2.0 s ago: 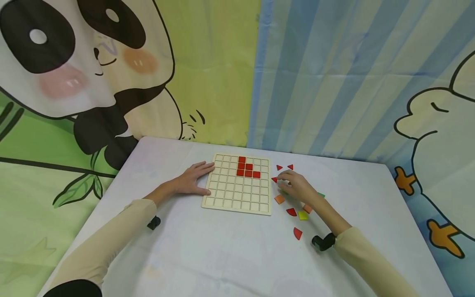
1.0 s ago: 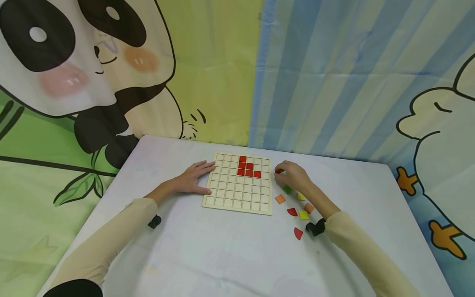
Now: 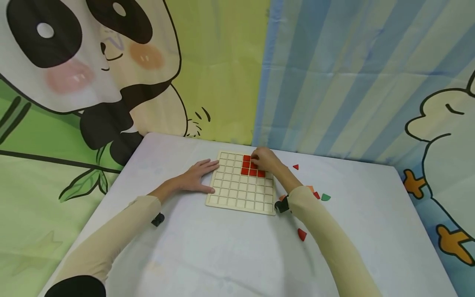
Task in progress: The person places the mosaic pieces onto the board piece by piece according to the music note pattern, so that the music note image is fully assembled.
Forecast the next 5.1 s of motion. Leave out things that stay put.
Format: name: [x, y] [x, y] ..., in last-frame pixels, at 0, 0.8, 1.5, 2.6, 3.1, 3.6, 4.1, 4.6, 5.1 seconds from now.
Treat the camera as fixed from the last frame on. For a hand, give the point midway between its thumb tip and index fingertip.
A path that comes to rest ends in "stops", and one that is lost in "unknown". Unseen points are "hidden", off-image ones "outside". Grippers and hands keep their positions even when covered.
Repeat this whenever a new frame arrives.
small red triangle tile: [296, 167] [296, 167] [296, 167] [296, 167] [298, 166] [294, 162] [278, 161] [261, 166] [260, 166]
right hand: [249, 160] [256, 155] [308, 164] [293, 170] [295, 170] [292, 164] [277, 162] [259, 164] [257, 166]

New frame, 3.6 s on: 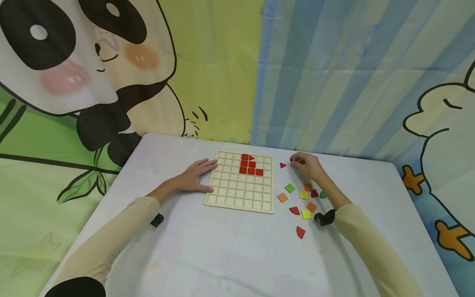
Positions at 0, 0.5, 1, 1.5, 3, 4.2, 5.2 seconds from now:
small red triangle tile: [292, 160] [276, 159] [260, 164] stops
right hand: [290, 162] [275, 160] [257, 163] [255, 164] [283, 163] [279, 164] [279, 164]

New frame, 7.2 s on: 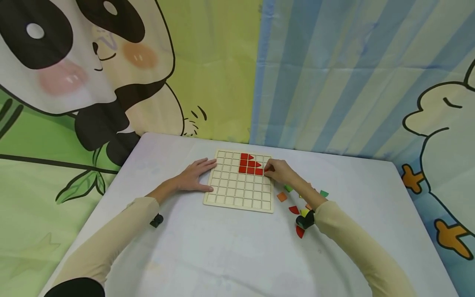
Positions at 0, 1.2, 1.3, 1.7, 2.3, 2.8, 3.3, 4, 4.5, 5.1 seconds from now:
orange square tile: [308, 207] [308, 207] [308, 207] [308, 207] [308, 207] [311, 206] [312, 204] [296, 190] [253, 180] [240, 177]
right hand: [263, 173] [265, 173] [265, 172] [278, 170] [311, 190] [310, 209] [309, 209] [293, 193] [250, 184] [239, 179]

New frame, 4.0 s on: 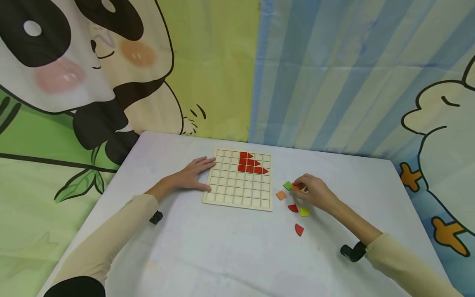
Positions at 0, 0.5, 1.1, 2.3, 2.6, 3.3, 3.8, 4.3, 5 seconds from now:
orange square tile: [295, 188] [252, 179] [239, 175] stops
green square tile: [288, 186] [288, 186] [288, 186] [288, 186] [288, 186] [288, 186] [287, 184] [278, 182] [242, 184]
right hand: [292, 191] [250, 182] [238, 177] [263, 197] [278, 202] [288, 192] [286, 189] [276, 185] [241, 186]

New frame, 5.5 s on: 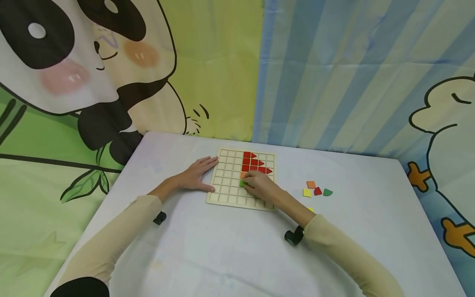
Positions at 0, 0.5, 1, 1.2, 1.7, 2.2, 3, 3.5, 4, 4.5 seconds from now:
orange square tile: [311, 184] [311, 184] [311, 184] [311, 184] [311, 184] [310, 185] [309, 182] [308, 179] [277, 186] [244, 193]
right hand: [242, 186] [241, 187] [249, 193] [266, 196] [302, 195] [313, 187] [309, 187] [308, 183] [275, 188] [242, 196]

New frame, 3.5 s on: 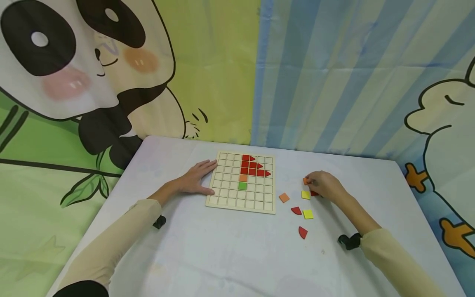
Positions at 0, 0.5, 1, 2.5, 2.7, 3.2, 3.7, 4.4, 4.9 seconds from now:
orange square tile: [307, 181] [275, 188] [243, 195] stops
right hand: [306, 185] [273, 190] [241, 198] [275, 195] [294, 195] [316, 194] [316, 194] [313, 193] [313, 189]

